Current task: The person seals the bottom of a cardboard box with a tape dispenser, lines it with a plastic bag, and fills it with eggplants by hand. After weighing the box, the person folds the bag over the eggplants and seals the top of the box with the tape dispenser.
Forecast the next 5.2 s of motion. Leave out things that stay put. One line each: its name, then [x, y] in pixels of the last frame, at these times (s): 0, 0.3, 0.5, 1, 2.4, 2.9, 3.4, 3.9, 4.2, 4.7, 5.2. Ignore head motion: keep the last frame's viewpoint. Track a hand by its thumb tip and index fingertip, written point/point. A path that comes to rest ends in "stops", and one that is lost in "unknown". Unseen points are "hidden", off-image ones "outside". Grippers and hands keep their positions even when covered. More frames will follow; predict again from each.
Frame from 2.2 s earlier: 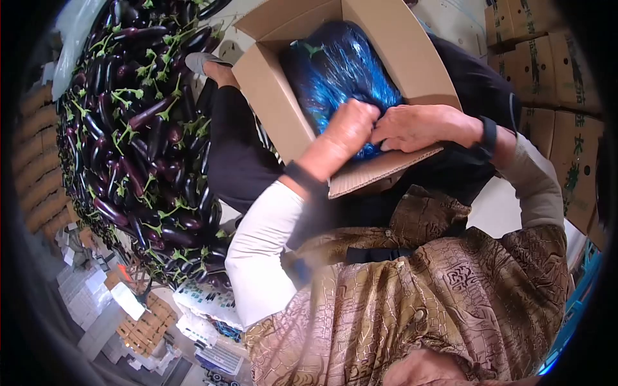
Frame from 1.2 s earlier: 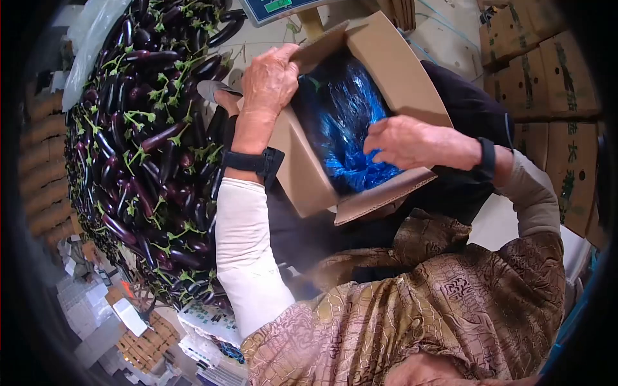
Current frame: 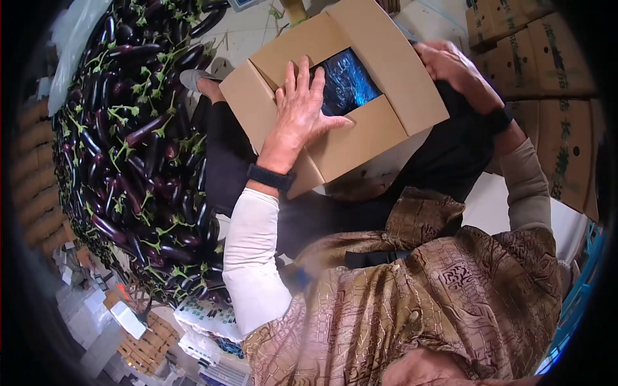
cardboard box: [330, 96] [321, 100] [320, 99] [322, 102] [317, 70] [312, 66] [313, 64] [318, 65] [317, 65] [327, 74] [331, 67]
yellow tape dispenser: hidden hidden hidden hidden hidden hidden [422, 67] [422, 67] [422, 67] [422, 67] [423, 80]
left hand: [346, 127]/[319, 69] [343, 128]/[320, 71] [321, 111]/[305, 72] [310, 107]/[269, 73] [322, 58]/[302, 37] [334, 72]/[313, 51] [326, 87]/[310, 50] [311, 110]/[319, 66] [317, 101]/[324, 55] [350, 60]/[357, 22] [358, 47]/[359, 17]
right hand: [417, 54]/[412, 58] [357, 94]/[359, 54] [345, 100]/[357, 44] [344, 94]/[358, 43] [360, 84]/[366, 58] [433, 94]/[416, 73] [444, 54]/[427, 36] [313, 17]/outside [293, 21]/[294, 4] [395, 10]/outside [433, 81]/[431, 74]

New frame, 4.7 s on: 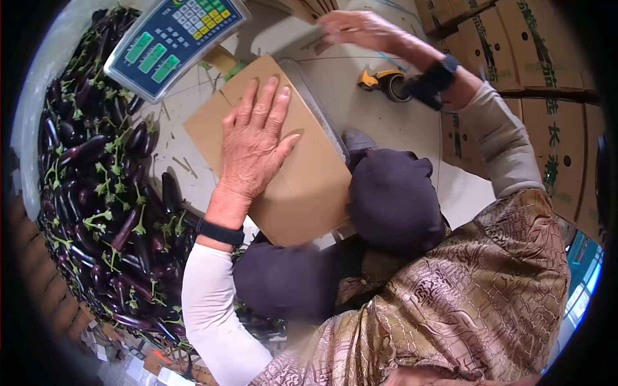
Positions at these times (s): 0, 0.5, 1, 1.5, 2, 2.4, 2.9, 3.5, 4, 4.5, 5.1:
cardboard box: [275, 154] [275, 146] [273, 152] [276, 163] [276, 163] [276, 163] [276, 163] [286, 150] [252, 169] [270, 159] [266, 160]
yellow tape dispenser: [385, 83] [381, 91] [364, 41] [226, 173] [202, 201] [211, 193] [261, 164] [264, 166] [274, 160] [276, 159] [320, 129]
left hand: [294, 138]/[288, 89] [299, 120]/[289, 78] [291, 121]/[285, 82] [166, 186]/[183, 166] [169, 210]/[195, 203] [185, 199]/[199, 200] [194, 201]/[206, 208] [243, 165]/[241, 165] [210, 110]/[189, 94] [241, 81]/[234, 76] [235, 82]/[230, 80]
right hand: [333, 39]/[318, 26] [393, 89]/[388, 81] [382, 69]/[355, 32] [268, 185]/[225, 147] [258, 188]/[212, 153] [261, 194]/[215, 161] [312, 168]/[274, 133] [298, 163]/[266, 138] [308, 156]/[274, 128] [319, 155]/[275, 122] [354, 124]/[319, 95]

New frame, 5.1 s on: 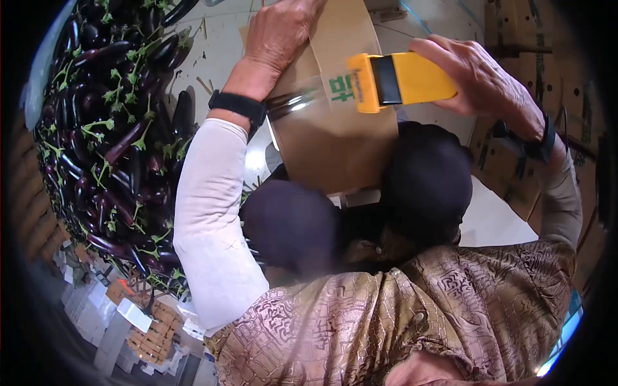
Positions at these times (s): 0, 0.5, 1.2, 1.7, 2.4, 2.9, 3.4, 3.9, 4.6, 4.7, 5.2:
cardboard box: [328, 92] [330, 92] [326, 90] [285, 104] [282, 96] [281, 96] [314, 90] [252, 102] [250, 96] stops
yellow tape dispenser: [400, 80] [418, 80] [370, 75] [241, 106] [400, 77] [373, 79] [407, 76] [219, 98] [396, 79] [412, 81] [400, 83]
left hand: [321, 5]/[313, 3] [318, 5]/outside [261, 90]/[275, 89] [222, 90]/[238, 85] [221, 87]/[229, 86] [220, 90]/[247, 88] [241, 67]/[273, 64] [198, 72]/[209, 67] [189, 72]/[198, 91] stops
right hand: [429, 90]/[413, 48] [431, 97]/[430, 67] [400, 91]/[395, 50] [275, 110]/[259, 81] [418, 95]/[416, 60] [382, 93]/[381, 66] [427, 90]/[420, 54] [259, 90]/[248, 64] [407, 96]/[414, 67] [423, 97]/[427, 71] [415, 98]/[418, 76]

